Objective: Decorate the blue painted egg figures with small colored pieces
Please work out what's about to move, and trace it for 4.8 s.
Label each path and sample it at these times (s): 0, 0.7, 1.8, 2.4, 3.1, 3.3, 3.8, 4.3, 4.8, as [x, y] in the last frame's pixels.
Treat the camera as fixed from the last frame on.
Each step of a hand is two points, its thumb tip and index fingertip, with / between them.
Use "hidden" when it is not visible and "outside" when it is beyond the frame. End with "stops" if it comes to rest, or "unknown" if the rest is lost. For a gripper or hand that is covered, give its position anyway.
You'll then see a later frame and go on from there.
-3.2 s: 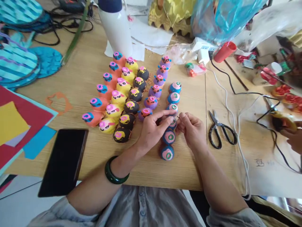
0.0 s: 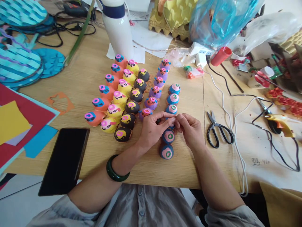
left hand: [175, 118]/[175, 118] [175, 117]/[176, 113] [174, 114]/[176, 114] [173, 115]/[175, 115] [169, 111]/[175, 110] [170, 115]/[175, 110] [174, 116]/[176, 117] [173, 113]/[176, 113] [174, 118]/[178, 113]
right hand: [177, 114]/[177, 127] [178, 115]/[177, 118] [176, 115]/[175, 121] [177, 114]/[174, 121] [177, 113]/[177, 119] [178, 113]/[177, 120] [178, 114]/[174, 123] [175, 115]/[174, 120] [178, 116]/[176, 121]

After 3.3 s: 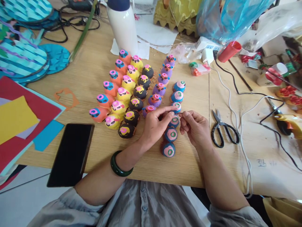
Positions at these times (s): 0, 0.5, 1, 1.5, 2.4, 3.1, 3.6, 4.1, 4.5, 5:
left hand: [174, 112]/[180, 108] [179, 114]/[180, 115] [178, 111]/[181, 111] [178, 116]/[183, 111] [183, 115]/[182, 116] [181, 115]/[181, 114] [182, 113]/[181, 116] [182, 114]/[180, 118] [181, 113]/[179, 116] [180, 112]/[179, 117]
right hand: [183, 111]/[181, 118] [183, 111]/[179, 121] [180, 113]/[179, 118] [183, 114]/[181, 119] [180, 116]/[181, 114] [181, 115]/[182, 114] [181, 117]/[179, 115] [180, 117]/[176, 116] [181, 115]/[179, 112] [181, 117]/[178, 114]

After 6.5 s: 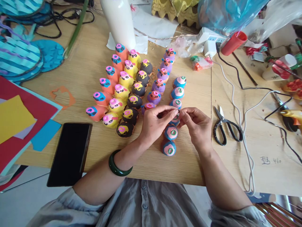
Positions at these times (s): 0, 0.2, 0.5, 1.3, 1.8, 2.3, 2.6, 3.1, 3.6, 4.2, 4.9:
small dark clay piece: [179, 112] [179, 112] [180, 112] [179, 110] [180, 111] [179, 112] [179, 111] [187, 106] [191, 86] [175, 100] [175, 105]
left hand: [179, 111]/[179, 111] [178, 112]/[180, 112] [179, 112]/[181, 112] [181, 110]/[179, 114] [181, 110]/[180, 115] [180, 111]/[179, 114] [179, 112]/[178, 113] [172, 105]/[178, 108] [175, 106]/[179, 111] [173, 100]/[176, 100] [174, 103]/[174, 106]
right hand: [179, 112]/[179, 114] [179, 113]/[180, 113] [180, 111]/[180, 112] [182, 109]/[178, 109] [179, 112]/[180, 112] [179, 112]/[180, 113] [178, 112]/[180, 113] [189, 103]/[189, 106] [191, 84]/[192, 86] [177, 98]/[178, 103] [177, 107]/[176, 109]

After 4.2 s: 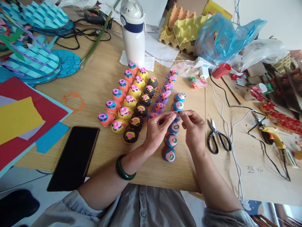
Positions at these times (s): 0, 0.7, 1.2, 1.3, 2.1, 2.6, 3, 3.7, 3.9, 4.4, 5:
small dark clay piece: [178, 113] [177, 117] [187, 115] [186, 114] [184, 115] [183, 115] [183, 115] [182, 115] [185, 114] [176, 118] [178, 122]
left hand: [176, 113]/[178, 113] [177, 115]/[176, 118] [181, 106]/[180, 109] [180, 100]/[180, 104] [180, 94]/[180, 96] [180, 94]/[180, 96] [180, 94]/[178, 95] [181, 95]/[179, 96] [185, 90]/[185, 95] [180, 107]/[190, 110] [181, 122]/[179, 119]
right hand: [180, 112]/[180, 116] [179, 119]/[178, 121] [189, 115]/[185, 117] [189, 115]/[184, 117] [186, 115]/[182, 117] [185, 115]/[181, 117] [184, 116]/[181, 117] [184, 116]/[181, 118] [187, 116]/[183, 116] [174, 123]/[174, 118] [175, 124]/[174, 119]

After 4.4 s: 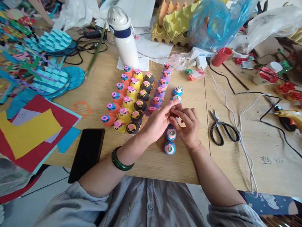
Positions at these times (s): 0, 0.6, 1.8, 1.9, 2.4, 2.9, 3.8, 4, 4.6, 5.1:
small dark clay piece: [171, 112] [173, 115] [169, 116] stops
left hand: [172, 100]/[184, 102] [174, 115]/[174, 113] [168, 113]/[167, 120] [167, 112]/[166, 120] [168, 113]/[166, 120] [168, 114]/[166, 121] [169, 114]/[167, 119] [168, 112]/[166, 122] [169, 113]/[167, 120] [170, 115]/[167, 121]
right hand: [170, 117]/[170, 112] [171, 118]/[169, 113] [170, 119]/[169, 116] stops

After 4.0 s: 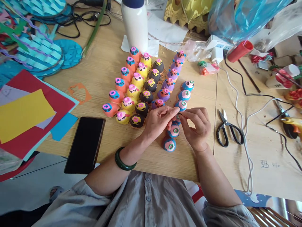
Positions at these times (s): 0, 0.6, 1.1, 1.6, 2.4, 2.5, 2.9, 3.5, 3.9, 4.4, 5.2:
small dark clay piece: [179, 113] [180, 113] [180, 113] [187, 115] [190, 110] [194, 111] [191, 112] [189, 112] [185, 115] [182, 113] [184, 113]
left hand: [180, 108]/[175, 119] [182, 110]/[176, 116] [182, 111]/[176, 117] [176, 108]/[174, 109] [179, 115]/[181, 115] [179, 114]/[181, 115] [181, 109]/[180, 118] [183, 116]/[185, 111] [186, 117]/[185, 118] [185, 111]/[182, 114] [181, 112]/[182, 114]
right hand: [179, 115]/[179, 115] [179, 115]/[180, 114] [179, 115]/[179, 115] [188, 114]/[187, 121] [192, 109]/[190, 115] [193, 108]/[188, 117] [189, 109]/[186, 119] [189, 109]/[185, 122] [188, 110]/[184, 126] [182, 117]/[181, 113] [184, 113]/[185, 114]

